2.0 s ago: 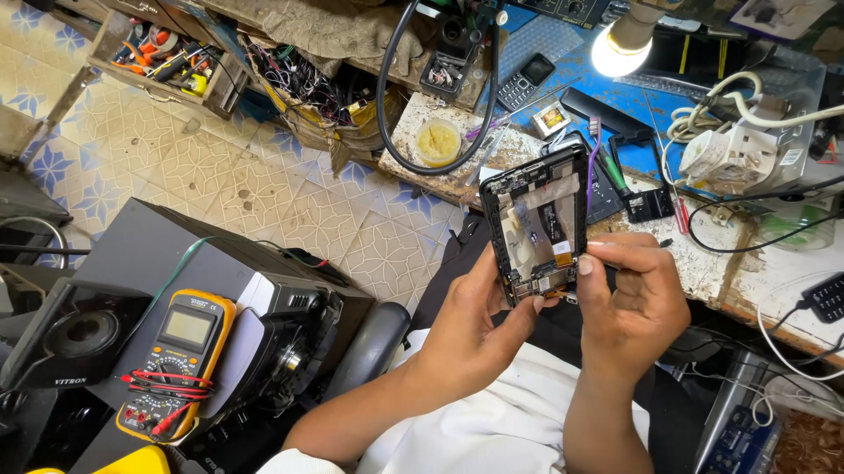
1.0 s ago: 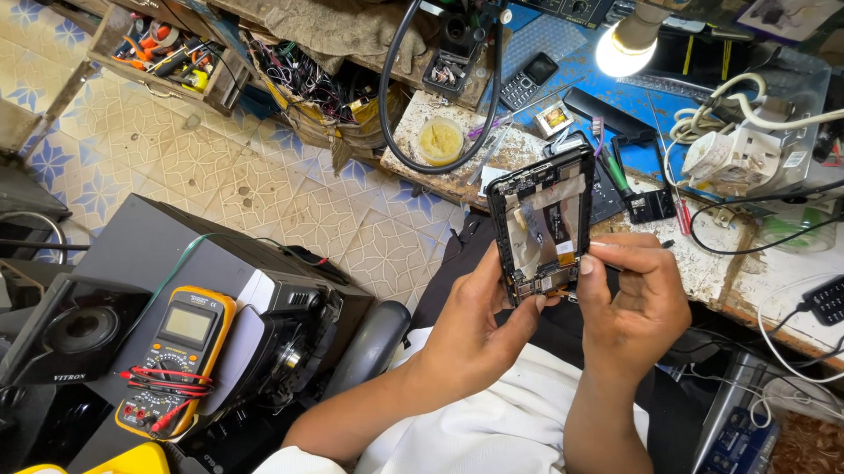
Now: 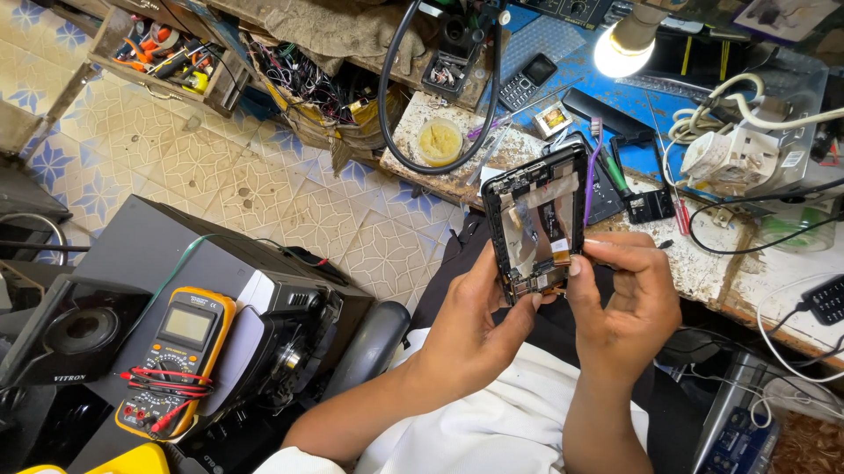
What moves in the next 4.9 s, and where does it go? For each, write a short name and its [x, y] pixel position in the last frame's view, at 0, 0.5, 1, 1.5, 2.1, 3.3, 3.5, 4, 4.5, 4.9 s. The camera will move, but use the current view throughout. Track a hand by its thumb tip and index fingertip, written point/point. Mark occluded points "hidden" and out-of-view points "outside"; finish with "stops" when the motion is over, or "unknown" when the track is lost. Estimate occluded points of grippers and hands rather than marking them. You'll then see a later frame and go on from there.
opened black smartphone with exposed circuit board: [535, 224] [530, 217] [558, 236] [598, 229] [609, 239] [531, 237] [467, 255] [453, 270] [478, 277] [485, 279]
left hand: [535, 294]/[546, 251] [541, 294]/[546, 233] [522, 300]/[547, 229] [492, 249]/[518, 209] [513, 262]/[518, 212] [447, 228]/[467, 194] [399, 245]/[452, 158] [367, 228]/[461, 180] [423, 261]/[501, 202] [437, 256]/[510, 209]
right hand: [584, 256]/[593, 251] [597, 256]/[597, 245] [576, 259]/[569, 235] [575, 251]/[583, 223] [573, 262]/[622, 214] [575, 256]/[581, 222] [512, 281]/[523, 246] [513, 307]/[529, 291] [485, 300]/[497, 280] [485, 295]/[480, 289]

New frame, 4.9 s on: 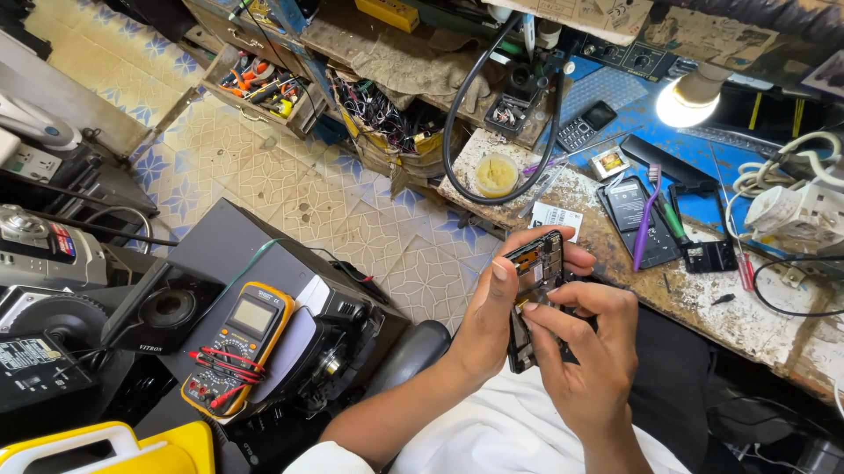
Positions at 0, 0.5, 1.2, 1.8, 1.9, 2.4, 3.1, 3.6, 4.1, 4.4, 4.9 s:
left hand: [500, 266]/[567, 236] [512, 260]/[575, 243] [519, 263]/[575, 244] [528, 264]/[580, 248] [529, 266]/[579, 247] [519, 257]/[578, 243] [549, 266]/[587, 254] [538, 262]/[579, 249] [540, 261]/[581, 248] [536, 262]/[577, 249] [526, 255]/[571, 245]
right hand: [536, 315]/[532, 308] [525, 330]/[531, 320] [536, 321]/[538, 310] [535, 314]/[547, 323] [530, 312]/[543, 320] [533, 312]/[541, 309] [550, 300]/[563, 300] [538, 301]/[548, 295] [530, 314]/[541, 311] [528, 323]/[538, 320] [522, 319]/[531, 316]

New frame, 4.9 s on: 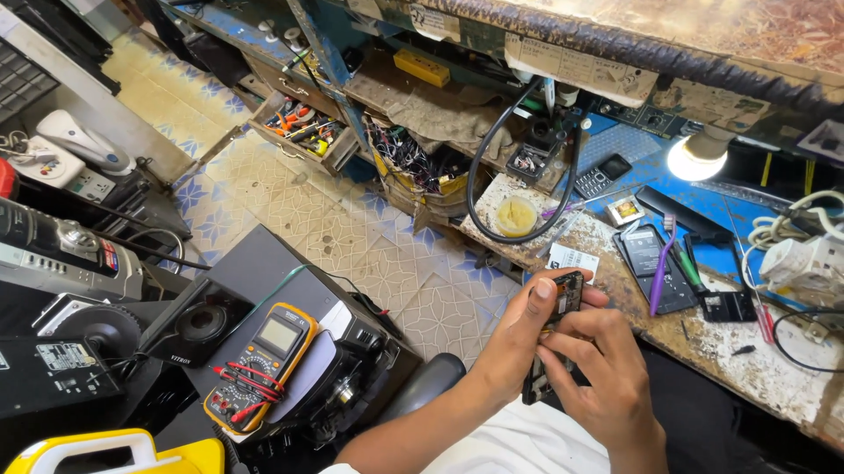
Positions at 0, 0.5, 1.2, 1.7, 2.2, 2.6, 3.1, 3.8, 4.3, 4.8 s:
opened black smartphone with exposed circuit board: [553, 329] [552, 332] [549, 330] [550, 331] [556, 329] [557, 320] [598, 312] [596, 312] [602, 316] [603, 294]
left hand: [546, 284]/[587, 280] [529, 274]/[573, 276] [555, 284]/[556, 278] [563, 290]/[563, 278] [540, 288]/[565, 280] [522, 273]/[558, 272] [562, 294]/[584, 273] [568, 293]/[575, 288] [576, 298]/[586, 278] [570, 294]/[570, 279]
right hand: [541, 347]/[549, 343] [538, 346]/[546, 337] [541, 335]/[545, 334] [548, 328]/[552, 333] [550, 327]/[623, 286] [547, 319]/[572, 277] [582, 311]/[614, 278] [584, 309]/[622, 280] [605, 313]/[626, 280] [605, 325]/[609, 319]

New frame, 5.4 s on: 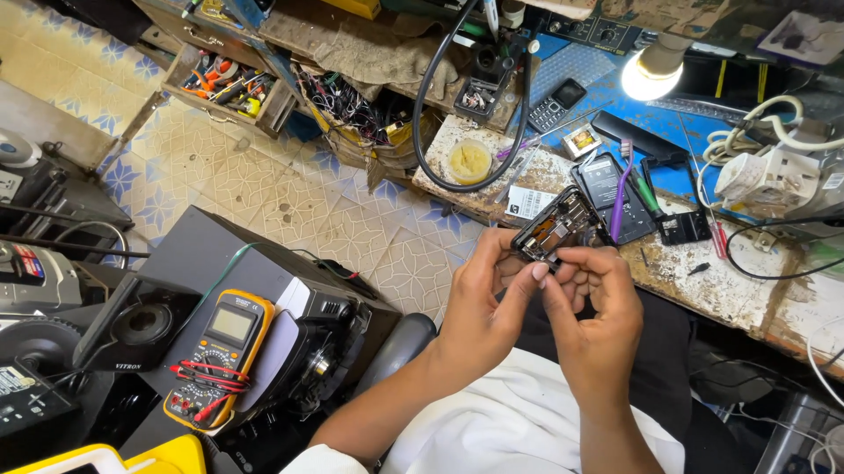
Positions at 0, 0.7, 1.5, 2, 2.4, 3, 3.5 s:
opened black smartphone with exposed circuit board: [563, 234] [555, 240] [632, 220] [591, 225] [603, 234] [623, 223] [617, 217]
yellow multimeter with wrapped leads: [220, 359] [220, 359] [220, 359] [227, 358] [224, 223] outside outside
left hand: [540, 269]/[536, 248] [523, 259]/[522, 243] [343, 296]/[316, 259] [260, 371]/[202, 308] [252, 263]/[218, 146] outside outside
right hand: [546, 273]/[563, 256] [566, 264]/[621, 217] [639, 210]/[622, 198] [632, 248]/[621, 221] [646, 261]/[626, 235] [675, 251]/[666, 225] [667, 234]/[659, 221]

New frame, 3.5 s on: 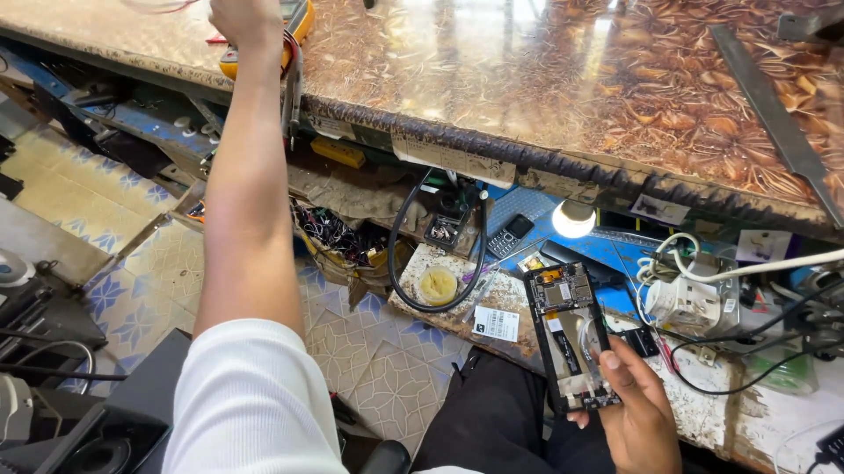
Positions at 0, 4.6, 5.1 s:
opened black smartphone with exposed circuit board: [571, 337] [548, 358] [540, 361]
left hand: [308, 30]/[261, 20] outside unknown
right hand: [612, 354]/[609, 339] [614, 333]/[602, 348] [584, 357]/[574, 369]

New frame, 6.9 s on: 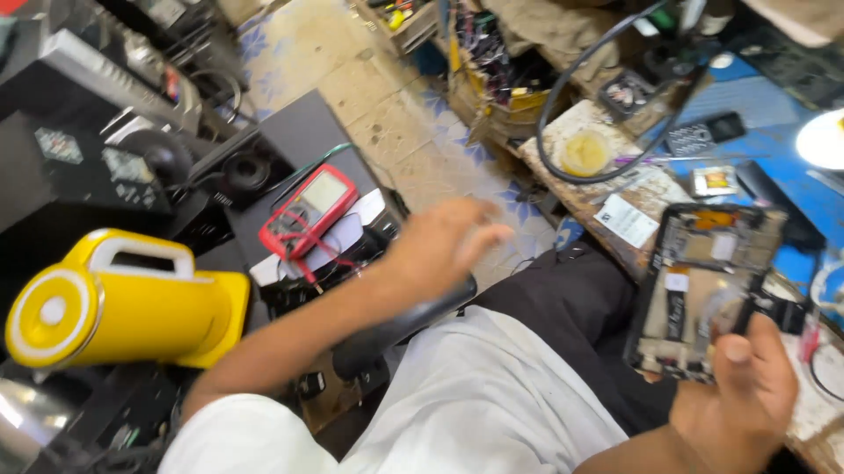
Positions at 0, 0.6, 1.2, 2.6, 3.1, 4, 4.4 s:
opened black smartphone with exposed circuit board: [704, 292] [713, 297] [712, 284] [732, 290] [735, 295] stops
left hand: [501, 229]/[490, 208] [691, 269]/[695, 313] [692, 257]/[728, 280] [724, 290]/[767, 281] [727, 301]/[763, 300] [728, 302]/[770, 282] [731, 302]/[771, 285]
right hand: [737, 343]/[729, 340] [745, 365]/[713, 311] [765, 343]/[792, 329] [704, 308]/[713, 311] [710, 311]/[722, 313] stops

